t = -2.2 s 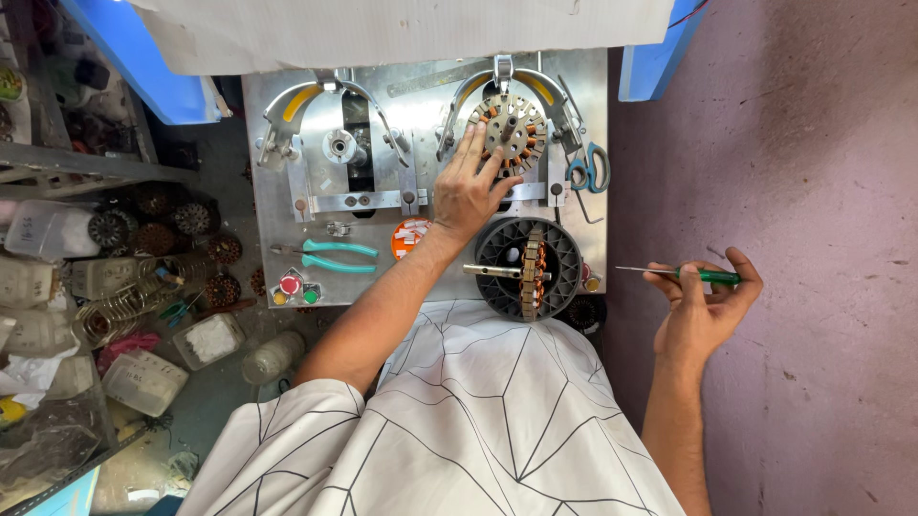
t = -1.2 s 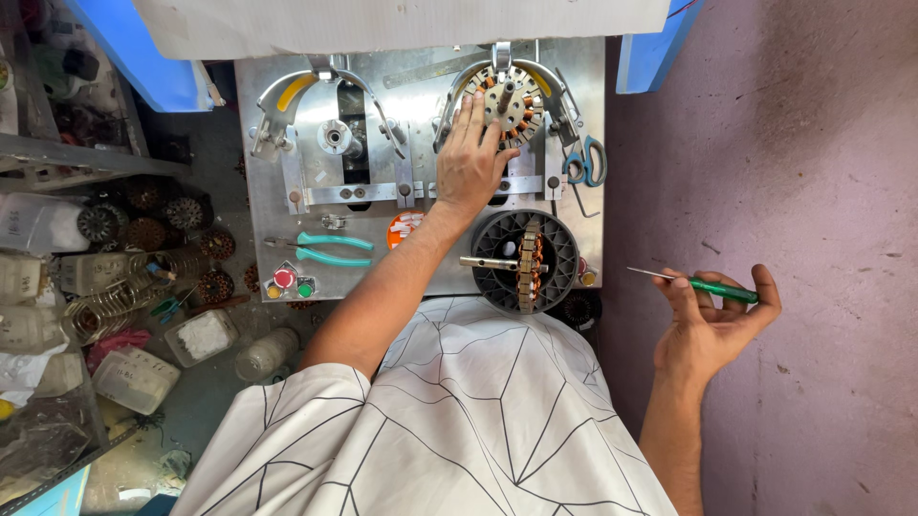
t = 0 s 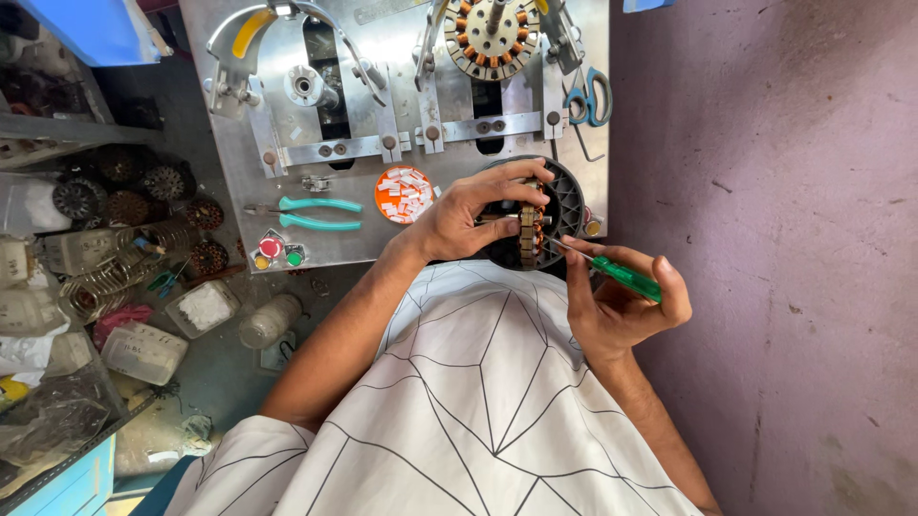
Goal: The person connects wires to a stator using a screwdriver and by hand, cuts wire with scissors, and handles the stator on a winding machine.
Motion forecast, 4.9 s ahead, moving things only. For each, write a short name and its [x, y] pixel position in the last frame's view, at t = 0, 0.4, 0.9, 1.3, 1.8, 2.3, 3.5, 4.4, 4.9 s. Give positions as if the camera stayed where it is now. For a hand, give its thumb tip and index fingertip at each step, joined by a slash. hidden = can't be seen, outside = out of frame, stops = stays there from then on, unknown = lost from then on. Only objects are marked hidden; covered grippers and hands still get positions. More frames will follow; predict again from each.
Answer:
green-handled screwdriver: [608, 267] [578, 259] [609, 216] [622, 228] [620, 238] [629, 227] [685, 258] [651, 286] [627, 285]
copper-wound stator with shaft: [529, 225] [532, 229] [532, 225] [533, 224] [540, 219] [553, 211] [543, 218] stops
left hand: [526, 230]/[544, 201] [528, 231]/[544, 204] [526, 224]/[546, 201] [526, 224]/[549, 196] [538, 241]/[556, 193] [536, 244]/[555, 194] [434, 225]/[426, 215] [424, 212]/[420, 208] [471, 239]/[475, 233]
right hand: [575, 251]/[650, 260] [558, 245]/[599, 256] [578, 217]/[639, 186] [583, 223]/[666, 206] [588, 229]/[669, 220] [588, 222]/[667, 214] [666, 245]/[722, 242] [633, 269]/[684, 262] [498, 283]/[497, 253]

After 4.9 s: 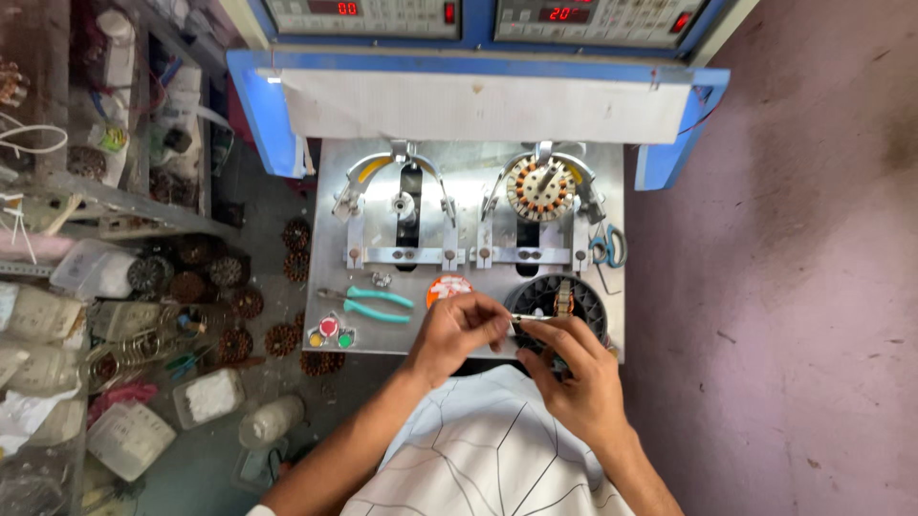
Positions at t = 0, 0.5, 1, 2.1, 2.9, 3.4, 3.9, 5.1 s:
green-handled screwdriver: [630, 372] [610, 365] [621, 356] [597, 342] [614, 321] [605, 319] [650, 338] [637, 314]
small white insulation strip: [518, 318] [563, 345] [587, 330] hidden hidden hidden hidden hidden
left hand: [502, 324]/[506, 321] [551, 347]/[548, 341] [559, 327]/[562, 306] [564, 319]/[578, 304] [559, 330]/[573, 299] [546, 329]/[568, 291] [579, 365]/[588, 280] [565, 320]/[584, 294]
right hand: [526, 357]/[529, 330] [571, 354]/[575, 343] [596, 336]/[598, 331] [578, 331]/[582, 320] [582, 331]/[587, 323] [582, 336]/[585, 304] [625, 336]/[688, 326] [614, 316]/[660, 299]

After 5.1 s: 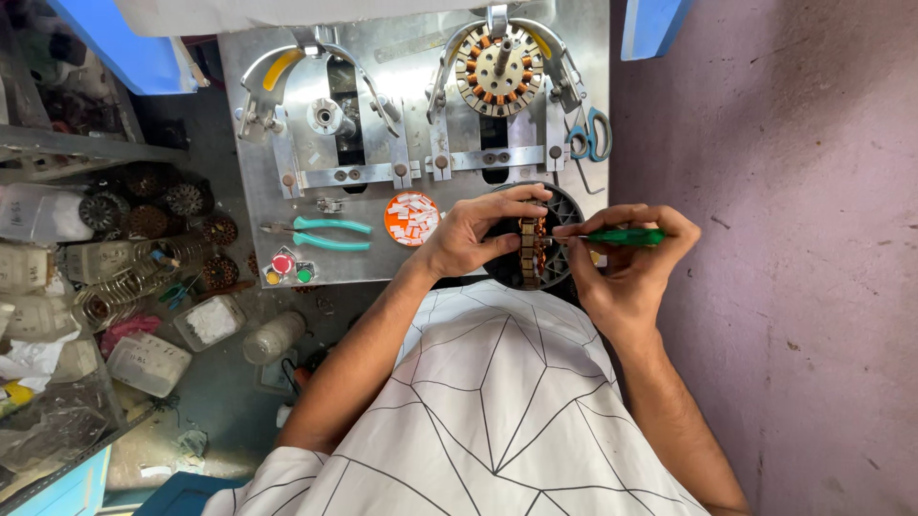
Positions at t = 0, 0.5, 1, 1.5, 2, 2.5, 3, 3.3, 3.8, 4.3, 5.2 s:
green-handled screwdriver: [605, 236] [637, 242] [632, 250] [563, 289] [575, 284] [585, 280] [589, 263] [592, 253] [595, 237] [591, 244] [600, 282]
small white insulation strip: hidden hidden hidden [498, 241] [524, 242] [549, 243] [550, 235] hidden hidden hidden hidden
left hand: [524, 246]/[544, 215] [482, 212]/[477, 186] [450, 216]/[447, 212] [481, 243]/[487, 236] [529, 265]/[530, 262] [521, 237]/[547, 197] [531, 242]/[549, 213] [531, 239]/[548, 216] [525, 255]/[542, 218] [515, 256]/[536, 213] [526, 245]/[549, 206]
right hand: [580, 238]/[633, 218] [602, 236]/[659, 236] [602, 242]/[661, 234] [520, 278]/[525, 253] [552, 268]/[551, 261] [557, 252]/[562, 244] [551, 250]/[554, 239] [553, 251]/[551, 238] [550, 249]/[555, 236] [558, 255]/[568, 229] [570, 262]/[625, 282]

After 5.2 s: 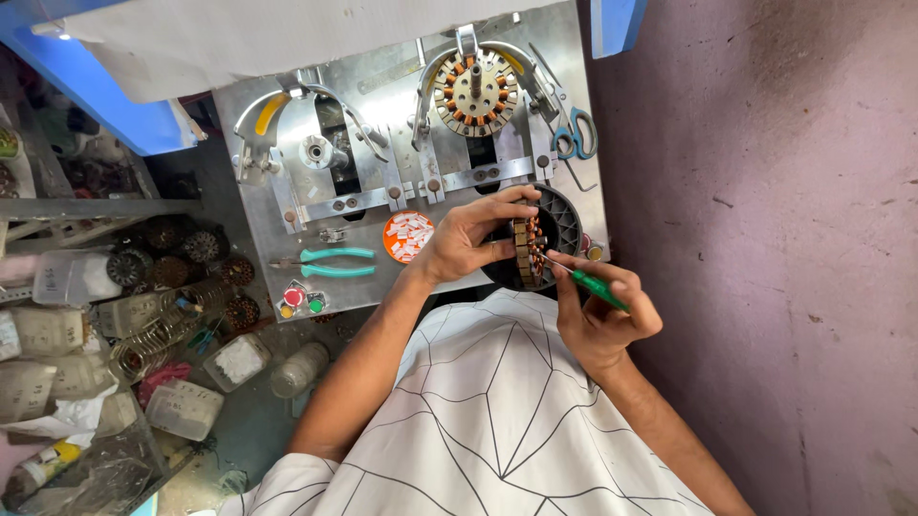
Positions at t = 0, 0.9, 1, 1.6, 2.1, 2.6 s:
green-handled screwdriver: [588, 282] [569, 245] [584, 239] [646, 239] [649, 238] [668, 248]
copper-wound stator with shaft: [475, 93] [475, 93] [475, 93] [484, 109] [484, 101] [477, 91]
left hand: [516, 254]/[532, 213] [508, 212]/[514, 175] [499, 177]/[490, 139] [499, 155]/[476, 121] [498, 147]/[477, 110] [431, 218]/[424, 211]
right hand: [558, 266]/[610, 281] [546, 240]/[575, 219] [558, 240]/[610, 221] [620, 231]/[687, 204] [625, 232]/[693, 205] [647, 238]/[708, 211]

